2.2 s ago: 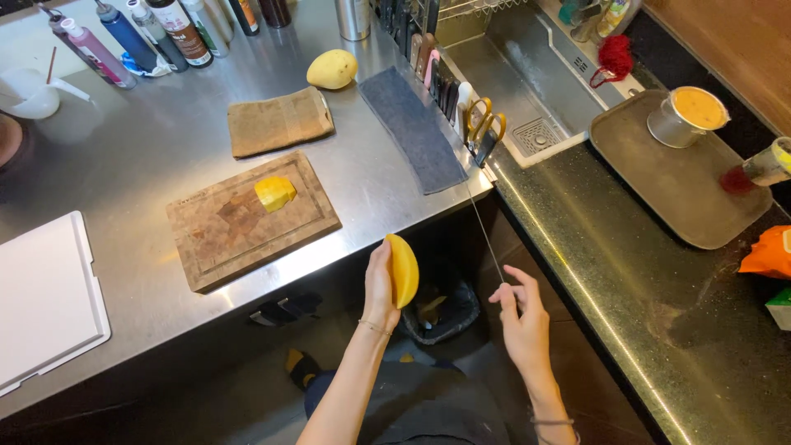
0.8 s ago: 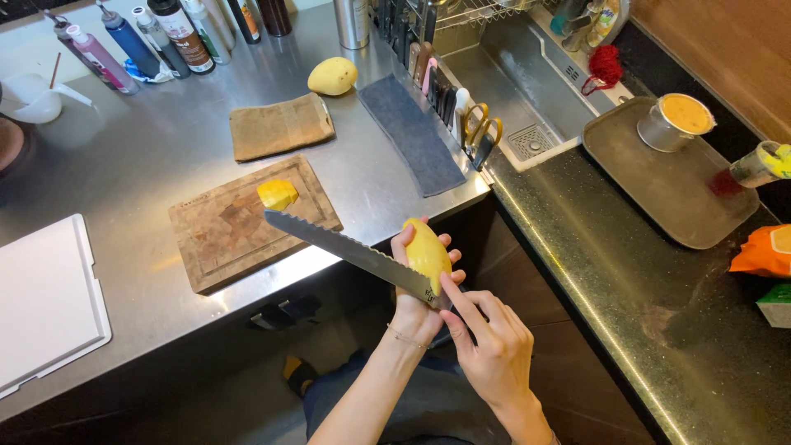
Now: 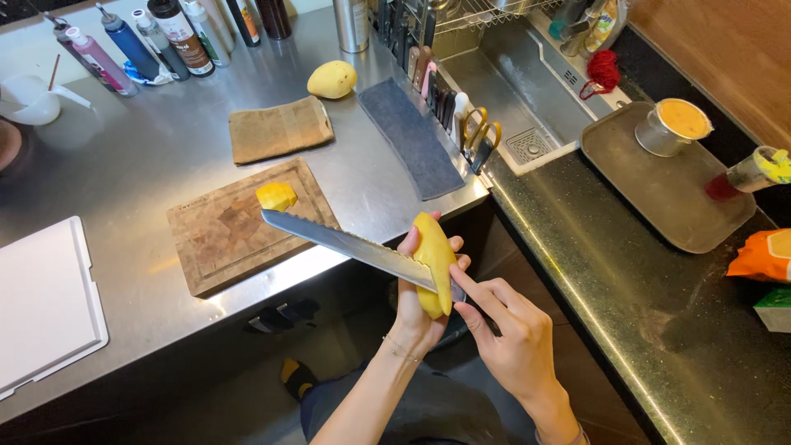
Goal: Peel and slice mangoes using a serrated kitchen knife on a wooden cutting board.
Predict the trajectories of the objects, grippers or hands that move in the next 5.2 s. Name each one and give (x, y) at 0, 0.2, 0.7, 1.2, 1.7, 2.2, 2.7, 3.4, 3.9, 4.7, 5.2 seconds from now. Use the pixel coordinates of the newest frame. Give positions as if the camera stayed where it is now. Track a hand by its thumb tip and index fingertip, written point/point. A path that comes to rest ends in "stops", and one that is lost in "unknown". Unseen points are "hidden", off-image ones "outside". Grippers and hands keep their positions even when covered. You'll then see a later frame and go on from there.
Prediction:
long serrated knife with black handle: (377, 256) (380, 250) (388, 240) (405, 226) (428, 225) (434, 231) (421, 237) (470, 246) (475, 257) (377, 270) (378, 264)
yellow mango half: (433, 265) (435, 267) (444, 275) (456, 290) (461, 302) (453, 311) (433, 313) (391, 275) (404, 275) (417, 266) (421, 263)
left hand: (410, 230)/(439, 216) (412, 232)/(443, 217) (419, 239)/(457, 225) (444, 258)/(478, 235) (462, 271)/(488, 249) (474, 295)/(482, 267) (443, 305)/(465, 270) (373, 245)/(401, 252) (384, 246)/(415, 254) (394, 241)/(417, 243) (395, 239)/(419, 234)
right hand: (453, 304)/(455, 267) (457, 300)/(458, 262) (467, 291)/(467, 251) (484, 284)/(483, 242) (497, 281)/(488, 251) (487, 288)/(486, 268) (477, 298)/(473, 267) (498, 294)/(492, 274) (491, 303)/(500, 273) (438, 315)/(439, 283) (440, 313)/(446, 284)

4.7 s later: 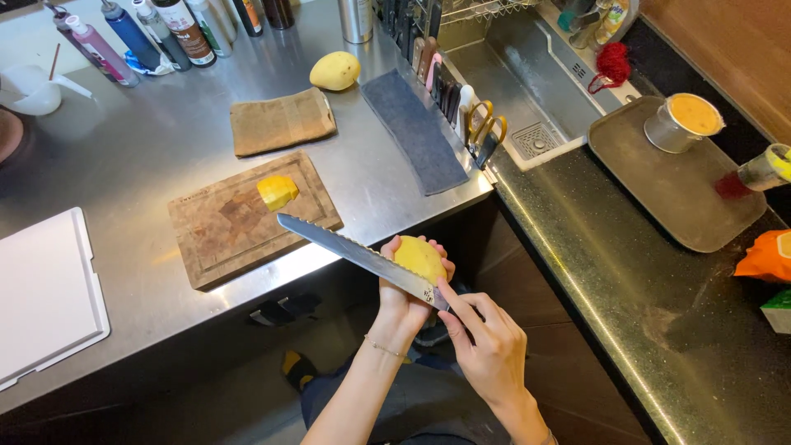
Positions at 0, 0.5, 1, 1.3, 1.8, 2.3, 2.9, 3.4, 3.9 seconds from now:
long serrated knife with black handle: (379, 266) (380, 260) (380, 259) (376, 260) (380, 252) (389, 242) (407, 223) (423, 217) (472, 228)
yellow mango half: (419, 262) (424, 260) (424, 256) (429, 255) (433, 259) (441, 267) (454, 288) (456, 300) (390, 258)
left hand: (397, 237)/(420, 239) (398, 235)/(422, 230) (400, 226)/(432, 220) (408, 224)/(443, 214) (403, 219)/(452, 216) (418, 230)/(464, 224) (438, 256)/(473, 254) (456, 273)/(477, 284) (365, 231)/(402, 228)
right hand: (440, 312)/(442, 281) (442, 310)/(448, 282) (453, 311)/(454, 272) (455, 310)/(452, 271) (461, 300)/(459, 261) (468, 291)/(465, 249) (478, 280)/(478, 239) (489, 272)/(488, 245) (509, 277)/(508, 261)

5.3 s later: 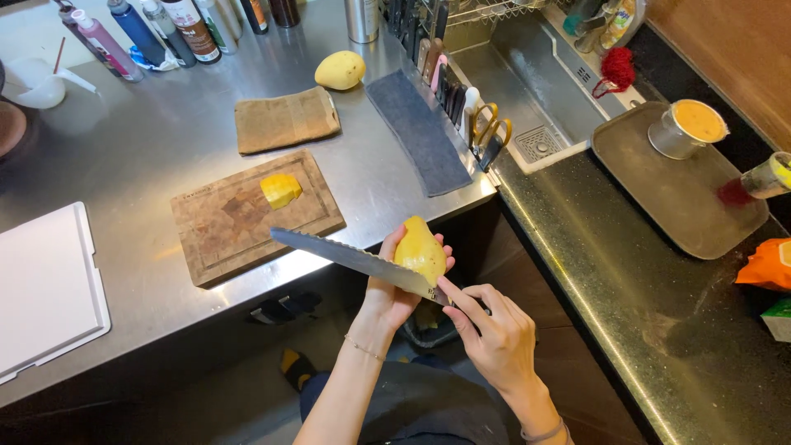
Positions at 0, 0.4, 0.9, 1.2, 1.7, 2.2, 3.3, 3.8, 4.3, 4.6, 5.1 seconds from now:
long serrated knife with black handle: (377, 267) (377, 261) (378, 257) (380, 253) (381, 257) (384, 237) (382, 228) (391, 227) (408, 219) (427, 215) (476, 245)
yellow mango half: (419, 253) (421, 258) (422, 258) (422, 257) (419, 264) (425, 265) (428, 261) (435, 272) (435, 281) (438, 297) (372, 257)
left hand: (400, 227)/(425, 229) (400, 230)/(427, 230) (401, 228)/(429, 222) (402, 229)/(430, 219) (398, 228)/(429, 219) (405, 231)/(437, 224) (409, 230)/(427, 218) (423, 239)/(440, 233) (432, 249)/(447, 244) (449, 267)/(458, 260) (365, 226)/(379, 240)
right hand: (443, 308)/(440, 278) (449, 302)/(450, 265) (451, 302)/(451, 262) (451, 301)/(452, 259) (454, 301)/(454, 259) (455, 292)/(455, 262) (455, 279)/(452, 242) (464, 272)/(468, 228) (470, 271)/(472, 239) (481, 266)/(487, 247) (510, 289)/(511, 274)

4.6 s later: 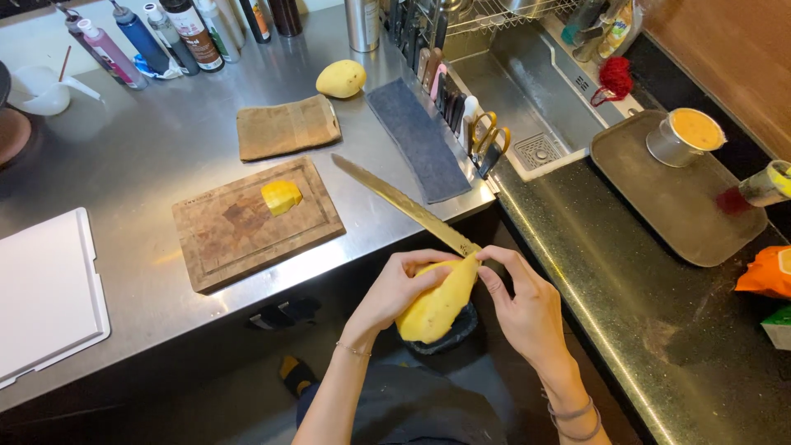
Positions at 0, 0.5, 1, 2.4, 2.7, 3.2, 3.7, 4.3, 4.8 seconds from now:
long serrated knife with black handle: (426, 219) (475, 249) (379, 281) (470, 219) (490, 233) (275, 226) (262, 237) (258, 226) (252, 239)
yellow mango half: (438, 300) (372, 260) (412, 256) (408, 272) (305, 266) (233, 224) (227, 220) (223, 217) (219, 220)
left hand: (448, 270)/(457, 263) (366, 230)/(379, 243) (404, 235)/(414, 243) (400, 245)/(415, 260) (302, 243)/(304, 239) (242, 238)/(233, 208) (230, 237)/(229, 211) (229, 236)/(224, 211) (224, 239)/(220, 212)
right hand: (480, 268)/(486, 250) (509, 293)/(511, 278) (447, 317)/(462, 283) (498, 280)/(494, 256) (493, 289)/(507, 263) (299, 263)/(315, 268) (275, 274)/(296, 283) (266, 261)/(287, 269) (260, 275)/(282, 284)

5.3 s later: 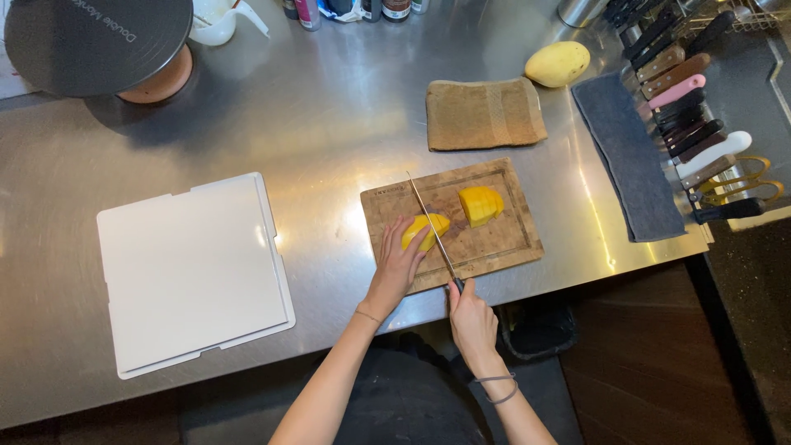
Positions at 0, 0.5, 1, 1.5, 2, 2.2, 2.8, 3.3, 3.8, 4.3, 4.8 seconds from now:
long serrated knife with black handle: (438, 239) (440, 257) (432, 243) (432, 258) (424, 244) (425, 244) (428, 264) (420, 248) (417, 261) (410, 249) (414, 265)
left hand: (423, 256)/(427, 227) (420, 258)/(425, 229) (419, 259)/(423, 231) (412, 259)/(416, 233) (411, 260)/(414, 234) (406, 263)/(411, 236) (401, 266)/(409, 240) (400, 267)/(408, 240) (400, 264)/(400, 241) stops
right hand: (450, 286)/(466, 296) (455, 311)/(473, 323) (445, 290)/(462, 300) (449, 313)/(468, 323) (438, 292)/(456, 301) (438, 293)/(456, 300) (441, 319)/(460, 327) (432, 297)/(450, 306) (431, 312)/(449, 320) (424, 296)/(443, 303) (427, 317)/(446, 321)

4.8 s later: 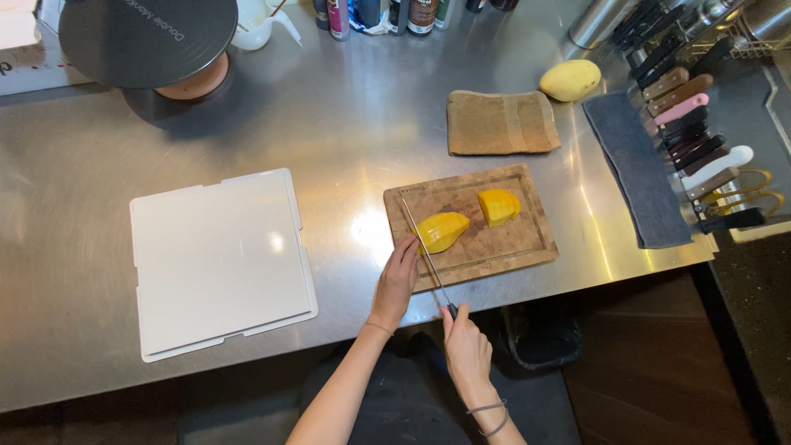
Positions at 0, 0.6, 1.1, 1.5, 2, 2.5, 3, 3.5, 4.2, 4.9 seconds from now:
long serrated knife with black handle: (429, 261) (452, 256) (558, 226) (646, 180) (642, 160) (582, 77) (535, 118) (413, 225) (395, 190) (391, 165)
yellow mango half: (441, 231) (438, 236) (461, 221) (473, 226) stops
whole yellow mango: (570, 79) (570, 79) (570, 79) (574, 71) (585, 62) (589, 134) (451, 189) (399, 181) (389, 154) (407, 154)
left hand: (417, 258)/(416, 239) (424, 241)/(421, 227) (478, 205)/(472, 194) (584, 102)/(602, 54) (606, 24)/(609, 35) (638, 149)/(585, 78) (418, 160)/(473, 148) (355, 161)/(406, 157) (344, 140)/(387, 129) (365, 140)/(411, 126)
right hand: (442, 310)/(459, 315) (463, 308)/(470, 312) (559, 267)/(544, 280) (624, 213)/(617, 224) (628, 194)/(619, 198) (601, 117)/(557, 125) (567, 167)/(565, 129) (489, 252)/(487, 205) (468, 216)/(469, 163) (480, 199)/(484, 146)

